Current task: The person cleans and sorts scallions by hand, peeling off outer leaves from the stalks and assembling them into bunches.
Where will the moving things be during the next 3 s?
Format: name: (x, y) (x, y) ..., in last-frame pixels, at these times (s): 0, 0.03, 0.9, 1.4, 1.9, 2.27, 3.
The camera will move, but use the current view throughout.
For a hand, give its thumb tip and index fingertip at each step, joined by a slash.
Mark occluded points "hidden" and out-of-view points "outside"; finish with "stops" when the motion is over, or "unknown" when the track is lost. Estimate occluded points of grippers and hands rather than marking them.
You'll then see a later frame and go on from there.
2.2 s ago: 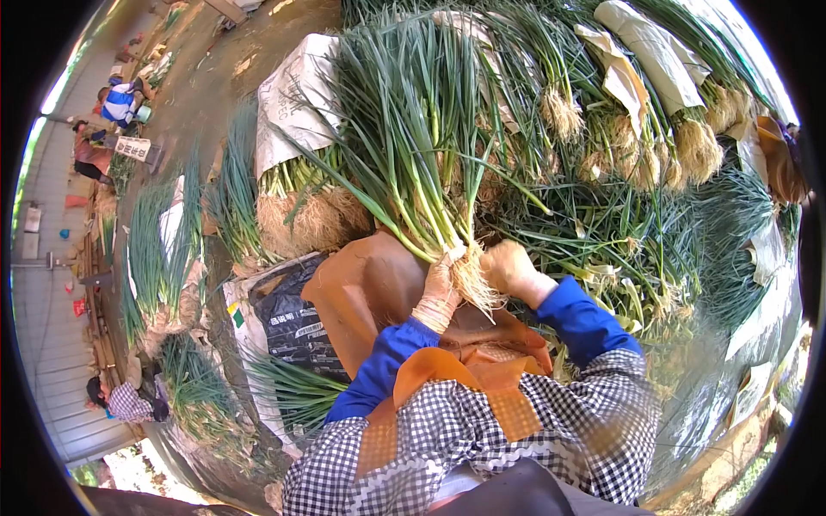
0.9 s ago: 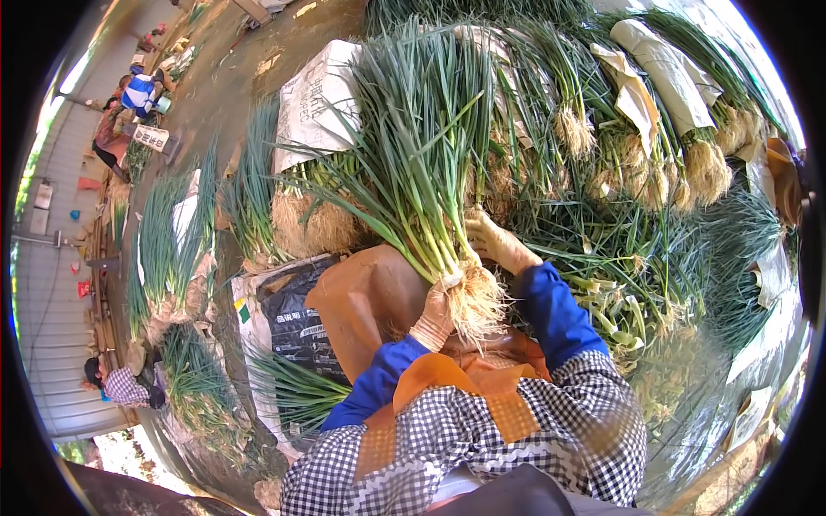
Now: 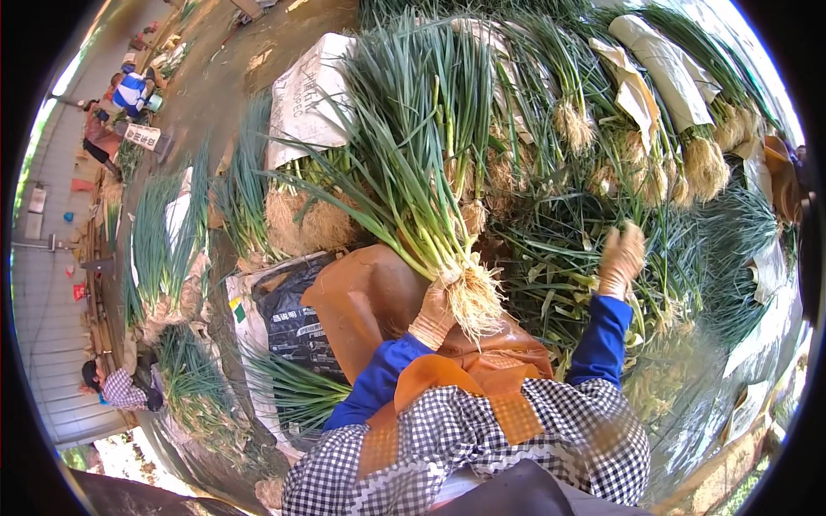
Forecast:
bunch of scallions: (413, 213) (414, 215) (375, 205) (444, 206) (437, 199) stops
left hand: (454, 272)/(469, 258) (454, 272)/(470, 258) (413, 262)/(421, 237) (484, 274)/(493, 263) (479, 262)/(484, 255) (486, 267)/(484, 262) (471, 265)/(484, 250)
right hand: (606, 224)/(618, 216) (581, 223)/(590, 213) (473, 200)/(492, 204) (504, 234)/(498, 236) (522, 289)/(532, 293) (497, 216)/(513, 216) (565, 233)/(569, 234)

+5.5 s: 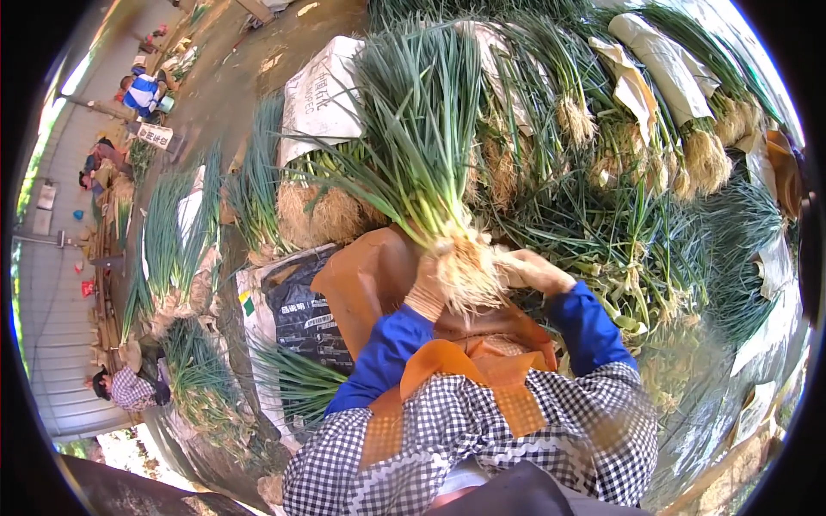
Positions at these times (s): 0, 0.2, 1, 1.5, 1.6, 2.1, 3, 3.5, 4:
bunch of scallions: (429, 187) (391, 170) (204, 242) (207, 357) (280, 371) (333, 380) (306, 369) stops
bunch of scallions: hidden hidden hidden hidden hidden hidden (484, 167) (508, 176) (493, 170)
left hand: (450, 245)/(469, 231) (425, 235)/(408, 209) (159, 307)/(160, 271) (219, 374)/(223, 357) (314, 370)/(311, 361) (371, 381)/(371, 378) (494, 228)/(504, 230) (508, 236)/(502, 236) (513, 229)/(516, 235)
right hand: (504, 248)/(497, 260) (600, 232)/(597, 246) (359, 199)/(349, 189) (396, 199)/(395, 200) (448, 185)/(448, 198) (498, 151)/(503, 148) (510, 231)/(519, 235) (508, 198)/(515, 201) (500, 163)/(507, 170)

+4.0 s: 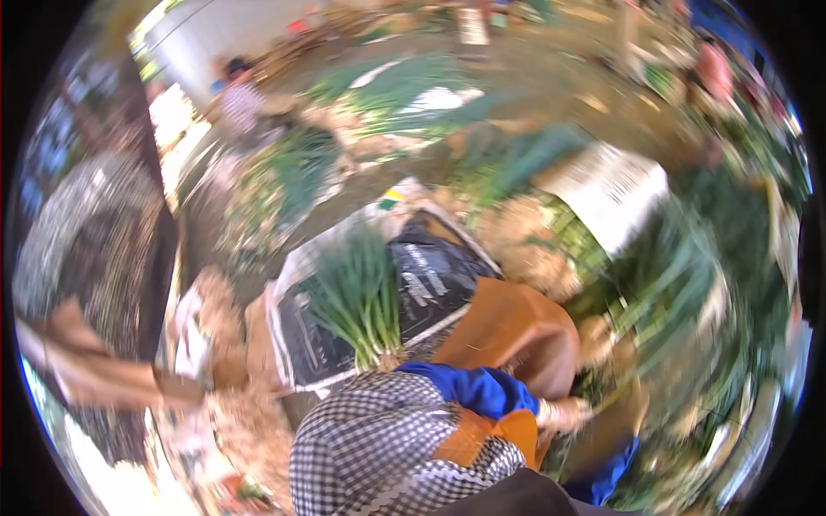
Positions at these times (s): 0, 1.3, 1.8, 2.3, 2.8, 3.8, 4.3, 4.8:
bunch of scallions: (626, 377) (620, 366) (625, 344) (580, 266) (598, 343) (596, 334) (601, 339) (602, 338)
left hand: (589, 419)/(584, 423) (582, 387)/(586, 400) (577, 360)/(575, 375) (587, 334)/(594, 337) (582, 400)/(588, 402) (579, 370)/(587, 375) (575, 383)/(583, 386) (578, 386)/(581, 393)
right hand: (633, 379)/(629, 386) (585, 454)/(582, 460) (573, 425)/(578, 432) (611, 331)/(616, 340) (617, 368)/(608, 368) (553, 419)/(553, 419) (615, 353)/(619, 355) (647, 502)/(651, 507)

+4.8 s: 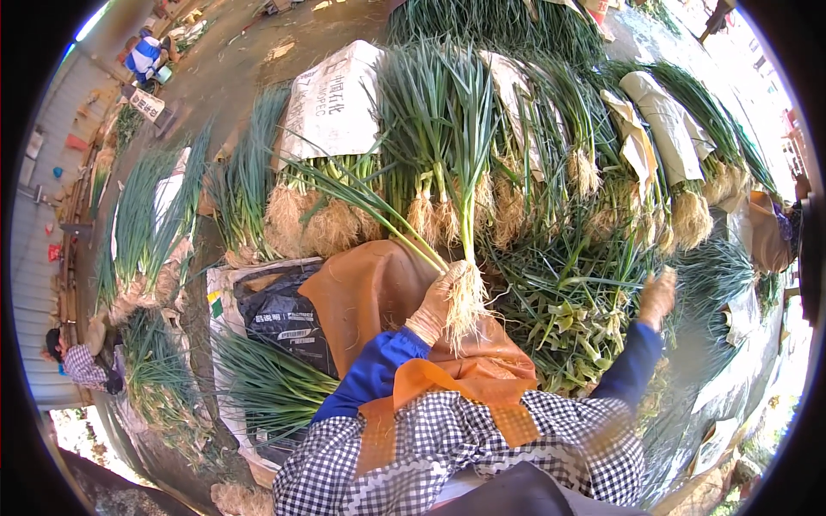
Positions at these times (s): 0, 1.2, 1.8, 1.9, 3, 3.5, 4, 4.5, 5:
left hand: (465, 266)/(474, 268) (476, 279)/(475, 281) (462, 266)/(467, 265) (457, 262)/(466, 260) (482, 265)/(480, 268) (487, 270)/(482, 271) (490, 267)/(488, 263) (481, 264)/(479, 266) (470, 262)/(477, 259)
right hand: (637, 262)/(645, 260) (467, 218)/(463, 227) (598, 295)/(601, 292) (588, 273)/(593, 269) (490, 262)/(500, 274) (483, 236)/(491, 232) (571, 282)/(575, 275) (514, 280)/(514, 286) (489, 219)/(472, 229)

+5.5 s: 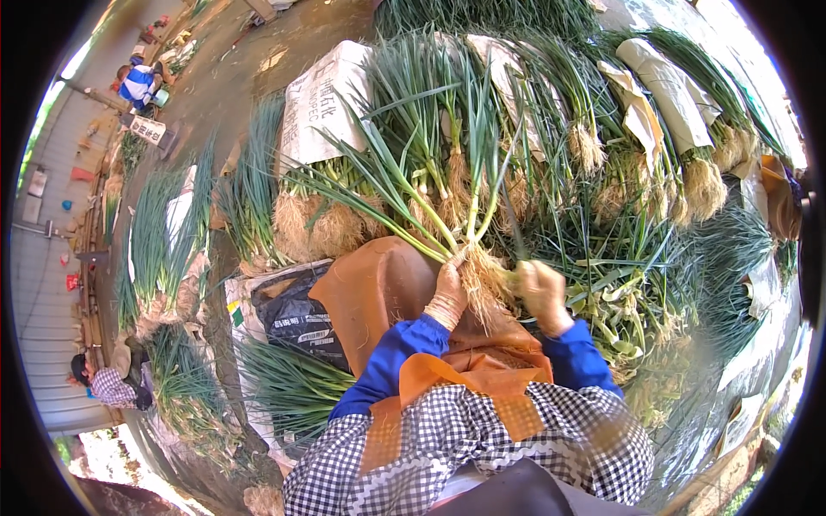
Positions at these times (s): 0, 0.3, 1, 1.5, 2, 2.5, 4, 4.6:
bunch of scallions: (432, 204) (431, 206) (440, 205) (408, 201) (404, 204) (394, 191) (441, 206) (434, 211)
left hand: (466, 248)/(473, 241) (472, 251)/(476, 246) (475, 252)/(481, 245) (457, 241)/(464, 236) (454, 241)/(466, 236) (423, 241)/(429, 218) (502, 272)/(505, 273) (485, 267)/(489, 260)
right hand: (530, 260)/(530, 274) (537, 242)/(540, 239) (502, 229)/(494, 226) (528, 212)/(523, 218) (529, 210)/(520, 216) (475, 158)/(479, 161) (489, 241)/(500, 248) (538, 248)/(540, 241)

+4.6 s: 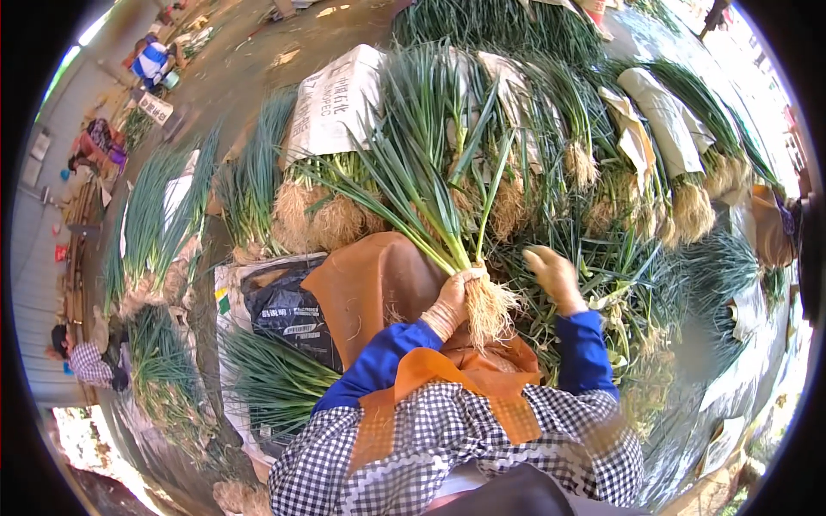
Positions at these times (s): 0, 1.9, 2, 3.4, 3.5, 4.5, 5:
bunch of scallions: (436, 213) (431, 206) (437, 208) (441, 206) (433, 208) (428, 209) (418, 210)
left hand: (479, 271)/(483, 265) (472, 265)/(477, 262) (480, 267)/(484, 264) (470, 266)/(476, 265) (466, 266)/(472, 264) (467, 262)/(471, 256) (460, 268)/(468, 264)
right hand: (531, 257)/(533, 253) (479, 223)/(481, 231) (483, 235)/(490, 243) (473, 211)/(481, 224) (471, 219)/(478, 231) (526, 267)/(534, 281) (459, 211)/(462, 219)

